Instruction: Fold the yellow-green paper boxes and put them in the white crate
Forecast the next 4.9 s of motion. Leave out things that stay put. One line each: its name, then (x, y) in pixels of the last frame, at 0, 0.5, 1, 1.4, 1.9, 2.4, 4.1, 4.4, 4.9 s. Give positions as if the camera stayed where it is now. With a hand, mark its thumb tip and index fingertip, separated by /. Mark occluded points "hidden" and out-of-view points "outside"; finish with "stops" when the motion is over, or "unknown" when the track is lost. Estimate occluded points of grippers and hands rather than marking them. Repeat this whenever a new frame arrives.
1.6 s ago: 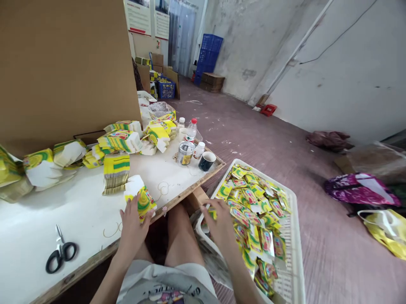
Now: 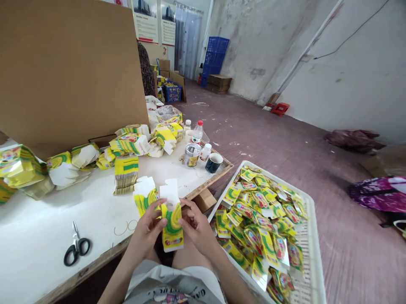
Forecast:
yellow-green paper box: (171, 222) (179, 232) (178, 232) (180, 236) (266, 223) hidden hidden hidden hidden
yellow-green paper box: (147, 199) (147, 199) (147, 199) (147, 199) (154, 202) (155, 205) (171, 215) (177, 224) (181, 233)
left hand: (168, 217)/(165, 200) (174, 229)/(173, 204) (176, 225)/(178, 209) (177, 226)/(177, 209) (169, 212)/(166, 199) (158, 218)/(156, 203) (167, 213)/(163, 202) (172, 221)/(171, 199) (176, 224)/(177, 205)
right hand: (179, 219)/(179, 200) (185, 211)/(185, 213) (183, 218)/(180, 208) (182, 216)/(180, 207) (250, 212)/(250, 206) (163, 205)/(163, 200) (175, 211)/(177, 204) (185, 214)/(182, 205) (193, 208)/(185, 207)

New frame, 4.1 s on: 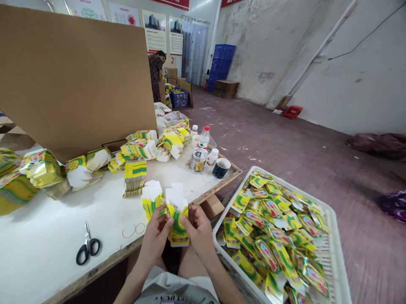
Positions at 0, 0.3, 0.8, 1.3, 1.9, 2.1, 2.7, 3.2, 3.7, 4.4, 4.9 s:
yellow-green paper box: (178, 220) (184, 229) (188, 238) (188, 237) (189, 236) (189, 236) (190, 239) (188, 237) (193, 239) hidden hidden
yellow-green paper box: (154, 203) (154, 203) (154, 203) (154, 203) (154, 203) (154, 203) (154, 203) (154, 203) (154, 203) (157, 206) (163, 217)
left hand: (174, 217)/(171, 206) (179, 225)/(178, 204) (183, 229)/(184, 209) (185, 231)/(187, 212) (187, 231)/(189, 212) (188, 228)/(188, 208) (188, 231)/(189, 211) (185, 228)/(185, 210) (187, 225)/(190, 215) (163, 220)/(162, 205) (154, 209)/(165, 208)
right hand: (182, 216)/(184, 209) (192, 219)/(189, 210) (200, 213)/(192, 213) (193, 226)/(190, 213) (196, 224)/(195, 213) (193, 226)/(192, 212) (191, 228)/(191, 215) (194, 217)/(187, 211) (202, 218)/(198, 216) (166, 210)/(167, 207) (172, 213)/(173, 213)

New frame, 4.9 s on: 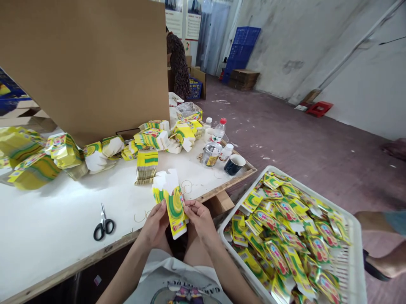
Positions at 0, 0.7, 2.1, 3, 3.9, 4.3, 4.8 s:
yellow-green paper box: (175, 208) (185, 208) (193, 230) (261, 248) hidden hidden hidden
yellow-green paper box: hidden (165, 193) (165, 193) (165, 193) (174, 208) (176, 207) (183, 226)
left hand: (166, 199)/(176, 199) (180, 207)/(174, 195) (190, 223)/(190, 202) (182, 213)/(184, 199) (171, 202)/(180, 199) (176, 202)/(177, 199) (184, 220)/(182, 207)
right hand: (184, 205)/(184, 205) (188, 212)/(189, 212) (194, 218)/(195, 204) (248, 227)/(252, 232) (186, 209)/(184, 205) (183, 210)/(184, 212) (194, 209)/(192, 204)

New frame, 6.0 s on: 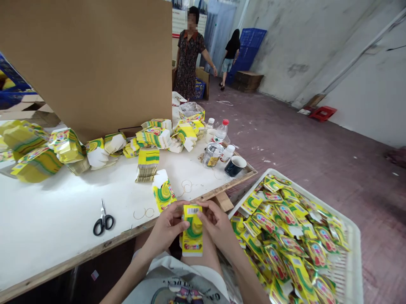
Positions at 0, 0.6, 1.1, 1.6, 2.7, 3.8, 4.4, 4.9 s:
yellow-green paper box: (164, 193) (168, 192) (176, 204) (180, 205) (190, 226) hidden hidden hidden
yellow-green paper box: hidden hidden hidden (164, 190) (164, 190) (164, 190) (171, 195) (178, 207)
left hand: (193, 222)/(193, 204) (179, 213)/(177, 196) (170, 200)/(175, 196) (178, 204)/(174, 195) (189, 221)/(192, 203) (184, 208)/(182, 197) (170, 206)/(170, 193) (171, 200)/(175, 198)
right hand: (195, 212)/(193, 205) (190, 203)/(191, 201) (186, 206)/(186, 203) (186, 211)/(186, 212) (196, 216)/(194, 204) (310, 238)/(310, 235) (174, 198)/(175, 193) (184, 196)/(185, 196)

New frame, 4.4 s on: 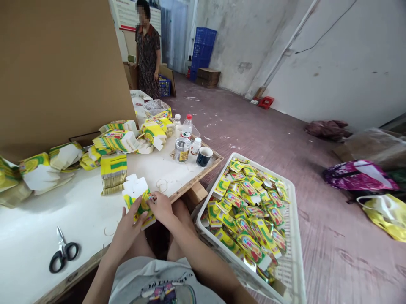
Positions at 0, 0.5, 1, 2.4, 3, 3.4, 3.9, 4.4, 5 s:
yellow-green paper box: (143, 199) (148, 210) (156, 212) (162, 215) (171, 226) (170, 226) (168, 224) (175, 225) (211, 216)
left hand: (145, 211)/(144, 197) (140, 204)/(147, 201) (150, 210)/(151, 207) (163, 209)/(166, 211) (170, 228)/(169, 203) (170, 225)/(164, 200) (170, 222)/(170, 202) (174, 222)/(171, 202) (150, 212)/(150, 201)
right hand: (148, 201)/(149, 196) (156, 197)/(158, 196) unknown

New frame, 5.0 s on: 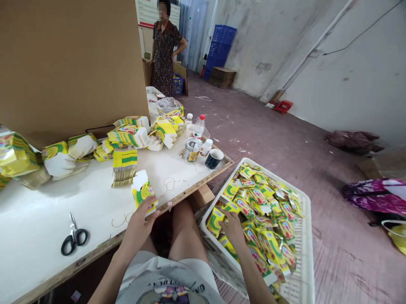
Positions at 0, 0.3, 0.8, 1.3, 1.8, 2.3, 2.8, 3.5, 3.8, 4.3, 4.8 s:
yellow-green paper box: (144, 193) (144, 193) (144, 195) (150, 198) (155, 205) (165, 212) (171, 229) (171, 226) (178, 230) (237, 208) hidden
left hand: (157, 209)/(158, 198) (155, 212)/(156, 197) (149, 211)/(148, 196) (142, 202)/(138, 190) (156, 203)/(160, 198) (164, 211)/(160, 194) (171, 222)/(170, 200) (172, 220)/(173, 200) (178, 223)/(179, 204) (156, 207)/(155, 195) (148, 208)/(149, 200)
right hand: (222, 220)/(220, 211) (220, 211)/(221, 206) (165, 203)/(164, 203) (164, 199)/(163, 198) (166, 209)/(166, 208) (174, 210)/(176, 194) (184, 202)/(182, 197) (176, 213)/(176, 201) (184, 206)/(182, 205) (236, 206)/(236, 202) (244, 212)/(247, 210)

